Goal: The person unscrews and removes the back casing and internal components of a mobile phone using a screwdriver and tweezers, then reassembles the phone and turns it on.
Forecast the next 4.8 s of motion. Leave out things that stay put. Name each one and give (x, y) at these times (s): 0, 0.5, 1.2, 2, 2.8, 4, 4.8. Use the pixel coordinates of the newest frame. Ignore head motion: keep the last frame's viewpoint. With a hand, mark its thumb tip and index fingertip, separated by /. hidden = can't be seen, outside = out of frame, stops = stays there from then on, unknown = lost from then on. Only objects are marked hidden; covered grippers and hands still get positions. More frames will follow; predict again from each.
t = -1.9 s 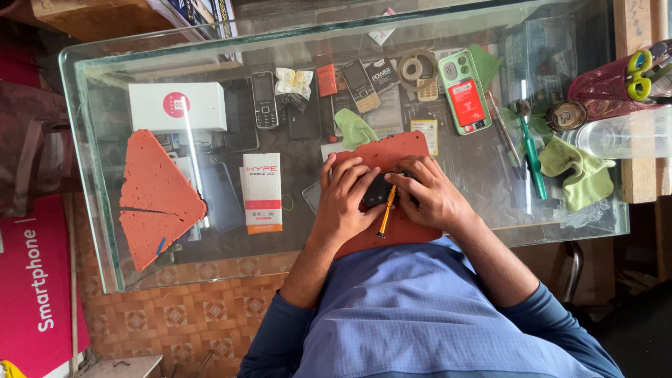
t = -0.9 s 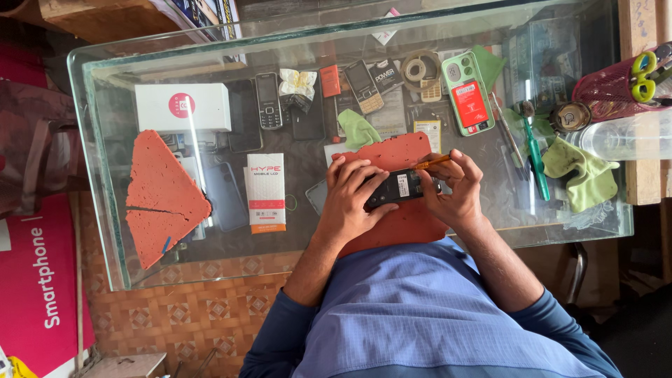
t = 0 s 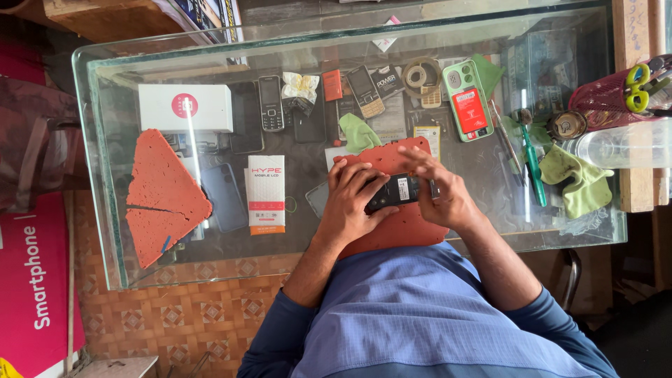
black keypad phone body: (399, 190) (400, 190) (417, 189) (403, 187) (401, 184) (397, 183) (395, 182)
orange screwdriver: (420, 171) (423, 166) (457, 167) (427, 193) (422, 192) (420, 193) (416, 188)
left hand: (398, 212)/(387, 180) (402, 214)/(386, 180) (399, 185)/(401, 175) (399, 211)/(390, 174) (397, 205)/(382, 169) (389, 200)/(377, 168) (389, 199)/(374, 167)
right hand: (421, 180)/(420, 172) (419, 169)/(436, 152) (444, 176)/(476, 153) (426, 200)/(445, 184) (411, 194)/(427, 182) (404, 208)/(421, 192) (408, 195)/(419, 177)

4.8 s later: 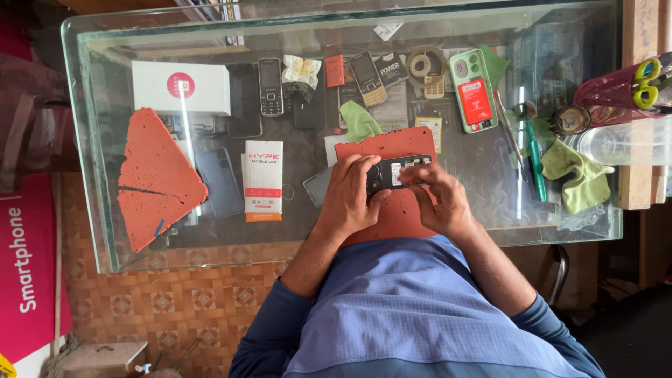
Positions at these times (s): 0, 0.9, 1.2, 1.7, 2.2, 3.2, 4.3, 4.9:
orange screwdriver: (418, 181) (420, 179) (456, 162) (464, 167) (451, 174) (448, 174) (451, 172) (466, 163)
left hand: (390, 191)/(376, 158) (393, 186)/(380, 154) (414, 193)/(408, 171) (379, 155)/(380, 145) (382, 161)/(379, 137) (404, 194)/(394, 160) stops
right hand: (409, 187)/(422, 169) (417, 182)/(427, 168) (442, 172)/(477, 147) (453, 175)/(486, 155) (447, 180)/(472, 166) (440, 172)/(466, 155) (434, 176)/(463, 157) (457, 170)/(491, 149)

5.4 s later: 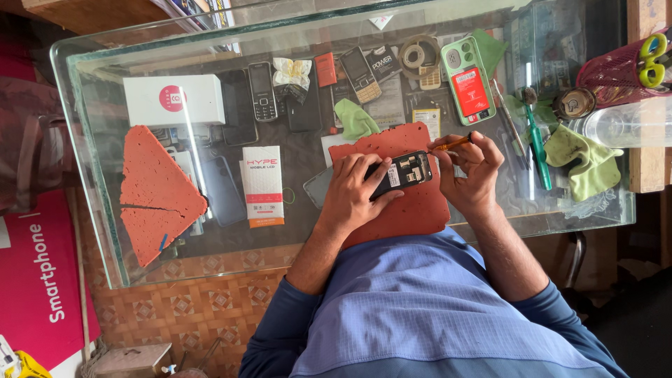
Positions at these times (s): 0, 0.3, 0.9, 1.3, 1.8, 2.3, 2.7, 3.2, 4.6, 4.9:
orange screwdriver: (453, 144) (449, 145) (445, 145) (446, 145) (453, 141) (449, 146) (451, 143) (511, 140) (462, 156) (468, 164)
thin metal pry tool: (509, 118) (509, 118) (509, 118) (509, 118) (509, 118) (509, 118) (509, 118) (509, 118) (439, 161) (415, 167)
light green phone front casing: hidden hidden hidden hidden hidden hidden hidden (404, 163) (386, 172) (390, 160)
left hand: (402, 196)/(389, 161) (403, 197)/(390, 162) (403, 196)/(390, 163) (403, 197)/(390, 163) (403, 197)/(390, 163) (404, 197)/(390, 163) (404, 196)/(391, 163) (391, 190)/(378, 158) (396, 176)/(368, 142) (338, 172)/(329, 134)
right hand: (442, 153)/(470, 136) (440, 153)/(468, 135) (429, 149)/(453, 135) (437, 150)/(453, 136) (435, 144)/(466, 121) (429, 153)/(463, 128) (432, 148)/(453, 127) (503, 152)/(513, 131) (431, 183)/(431, 172) (409, 186)/(424, 183)

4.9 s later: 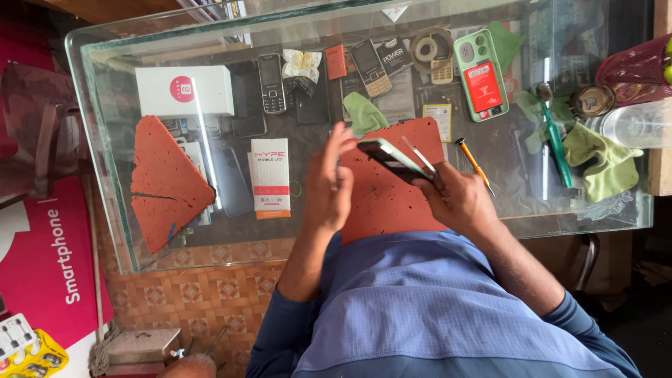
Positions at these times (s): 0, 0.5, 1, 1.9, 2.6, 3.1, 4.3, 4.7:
black keypad phone body: (397, 163) (425, 142) (416, 153) (394, 186) (405, 187) (409, 184) (416, 186) (409, 188)
thin metal pry tool: (424, 163) (464, 143) (449, 155) (490, 195) (507, 212) (503, 249) (513, 204) (542, 213)
light green phone front casing: (399, 155) (439, 133) (427, 145) (396, 182) (406, 183) (410, 181) (418, 182) (419, 191)
left hand: (345, 166)/(338, 128) (329, 193)/(326, 193) (375, 159)/(375, 152) (424, 193)/(384, 149) (427, 191)/(404, 173) (426, 190)/(406, 172) (433, 192)/(415, 166) (410, 186)/(420, 171)
right hand: (418, 183)/(433, 179) (446, 168)/(459, 168) (437, 178)/(454, 177) (488, 192)/(480, 184) (454, 202)/(470, 198) (451, 198)/(456, 207) (460, 190)/(475, 190) (476, 211)/(483, 204)

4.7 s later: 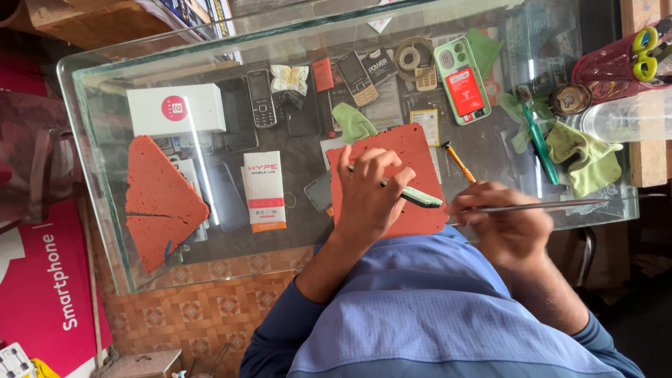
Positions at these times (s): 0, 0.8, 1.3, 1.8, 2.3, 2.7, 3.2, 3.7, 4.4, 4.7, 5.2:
black keypad phone body: (399, 190) (380, 174) (375, 174) (375, 175) (376, 175) (378, 176) (374, 177) (381, 179) (393, 185) (395, 190) (388, 183)
thin metal pry tool: (525, 206) (483, 199) (507, 218) (505, 218) (490, 232) (494, 227) (512, 224) (468, 254) (506, 185) (495, 202) (459, 259)
light green phone front casing: (410, 192) (383, 171) (377, 171) (374, 172) (375, 172) (378, 172) (374, 172) (381, 176) (392, 180) (397, 186) (392, 178)
left hand: (401, 188)/(408, 172) (390, 178)/(343, 136) (388, 177)/(344, 149) (391, 177)/(344, 154) (393, 176)/(346, 155) (395, 175)/(349, 153) (386, 176)/(344, 153) (398, 180)/(351, 157) (411, 191)/(371, 159) (416, 197)/(375, 160) (426, 204)/(382, 165)
right hand: (464, 208)/(470, 201) (427, 202)/(431, 188) (436, 192)/(441, 189) (439, 190)/(443, 188) (422, 189)/(430, 185) (424, 189)/(431, 188) (443, 197)/(447, 193) (421, 195)/(432, 192) (435, 187)/(435, 186) (446, 191)/(445, 189) (405, 201)/(414, 193)

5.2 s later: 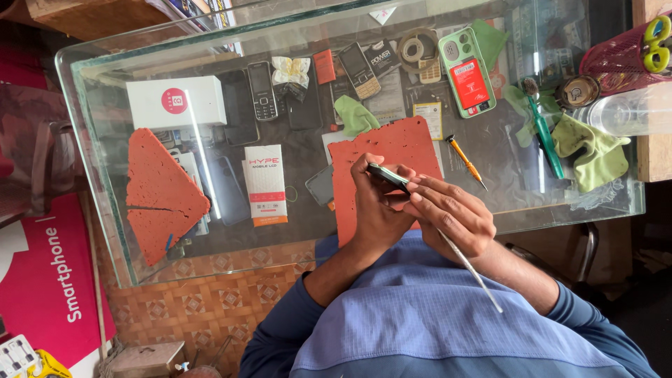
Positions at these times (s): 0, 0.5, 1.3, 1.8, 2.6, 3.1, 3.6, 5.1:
black keypad phone body: (391, 181) (415, 191) (387, 185) (376, 179) (391, 183) (388, 174) (395, 176) (421, 192)
thin metal pry tool: (462, 257) (516, 216) (468, 237) (507, 173) (509, 216) (530, 209) (537, 211) hidden
light green phone front casing: (395, 175) (415, 180) (396, 176) (465, 115) (471, 115) stops
left hand: (429, 201)/(385, 162) (439, 208)/(397, 159) (394, 193)/(359, 132) (365, 181)/(374, 137) (387, 196)/(391, 148) (395, 203)/(378, 140) (393, 194)/(392, 148) (412, 208)/(419, 164)
right hand: (408, 199)/(417, 191) (441, 188)/(441, 179) (427, 202)/(429, 188) (490, 139)/(487, 133) (482, 183)/(485, 174) (475, 201)/(476, 192) (479, 205)/(479, 198) (412, 188)/(464, 120)

